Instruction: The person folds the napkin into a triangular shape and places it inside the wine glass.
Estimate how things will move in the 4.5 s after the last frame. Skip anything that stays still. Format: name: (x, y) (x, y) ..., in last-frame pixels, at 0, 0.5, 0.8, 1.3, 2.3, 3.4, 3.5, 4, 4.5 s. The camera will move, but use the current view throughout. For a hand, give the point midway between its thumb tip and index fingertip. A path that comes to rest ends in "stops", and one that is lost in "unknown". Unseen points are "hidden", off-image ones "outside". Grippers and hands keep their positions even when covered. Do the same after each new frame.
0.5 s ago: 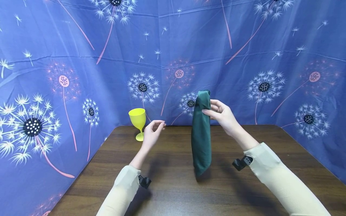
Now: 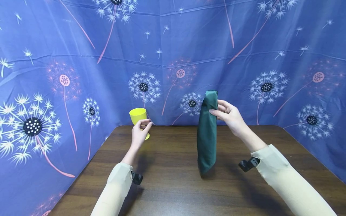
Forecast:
dark green cloth napkin: (207, 133) (211, 133) (212, 133) (214, 132) (217, 133) (219, 133) (220, 133) stops
yellow plastic wine glass: (139, 120) (139, 120) (139, 120) (140, 121) (140, 121) (141, 123) (142, 124) (148, 125) (157, 126)
left hand: (152, 122) (141, 121) (134, 119) (135, 119) (139, 120) (140, 122) (141, 122) (148, 123) (157, 124)
right hand: (214, 106) (220, 107) (222, 107) (223, 107) (227, 107) (229, 107) (230, 107) (231, 107) (233, 107)

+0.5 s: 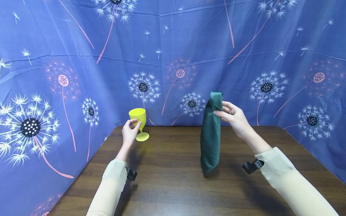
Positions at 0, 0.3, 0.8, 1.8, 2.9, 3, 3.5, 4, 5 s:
dark green cloth napkin: (211, 134) (212, 133) (214, 133) (217, 134) (219, 133) (219, 133) (220, 134) (222, 134) (223, 135)
yellow plastic wine glass: (139, 122) (139, 122) (139, 121) (139, 122) (140, 124) (141, 124) (148, 125) (156, 126) (171, 132)
left hand: (141, 121) (134, 119) (135, 119) (138, 120) (139, 122) (140, 123) (148, 124) (156, 125) (172, 130)
right hand: (220, 107) (221, 108) (223, 107) (227, 108) (229, 107) (230, 107) (231, 107) stops

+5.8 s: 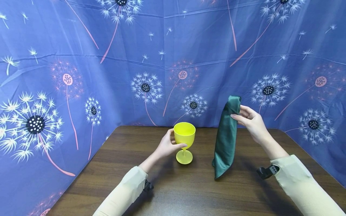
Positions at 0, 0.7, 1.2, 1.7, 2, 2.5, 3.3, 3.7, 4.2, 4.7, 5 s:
dark green cloth napkin: (227, 137) (231, 138) (234, 138) (235, 136) (235, 133) (235, 131) (228, 125) (224, 121) (222, 121) (218, 124) (217, 125)
yellow plastic wine glass: (184, 139) (191, 145) stops
left hand: (185, 138) (192, 144) (192, 144) (192, 142) (193, 141) stops
right hand: (238, 111) (241, 110) (239, 111) (236, 110) (232, 109) (225, 110) (216, 114) (211, 118) (206, 121) (202, 126) (200, 127)

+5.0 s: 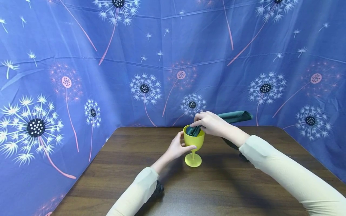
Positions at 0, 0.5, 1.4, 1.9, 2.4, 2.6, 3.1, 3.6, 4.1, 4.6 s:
dark green cloth napkin: (216, 124) (215, 129) (213, 131) (213, 131) (211, 127) (209, 126) (208, 127) (209, 126) stops
left hand: (195, 139) (195, 139) (195, 139) (195, 139) (195, 139) (195, 139) (195, 138) (196, 128) (207, 125) (206, 121)
right hand: (199, 126) (198, 131) (208, 130) (217, 132) (214, 124) (211, 125) (210, 125) (212, 125) (218, 129) (221, 132)

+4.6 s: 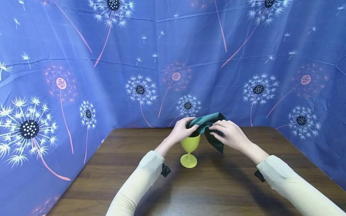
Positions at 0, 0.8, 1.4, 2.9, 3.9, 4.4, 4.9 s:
dark green cloth napkin: (204, 125) (198, 125) (195, 125) (190, 126) (189, 127) (187, 130) (187, 131)
left hand: (201, 121) (192, 115) (188, 114) (181, 112) (178, 113) (173, 120) (175, 121)
right hand: (215, 132) (209, 124) (207, 122) (204, 124) (199, 127) stops

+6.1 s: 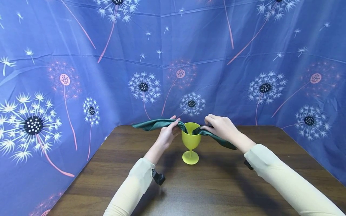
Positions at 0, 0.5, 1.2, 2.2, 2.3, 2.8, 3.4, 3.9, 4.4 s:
left hand: (180, 119) (178, 120) (177, 119) (175, 122) (175, 122) (176, 125) (179, 124) (182, 130) (176, 121)
right hand: (209, 127) (216, 132) (221, 130) (220, 133) (220, 132) (218, 128) (217, 129) (212, 129) (209, 127)

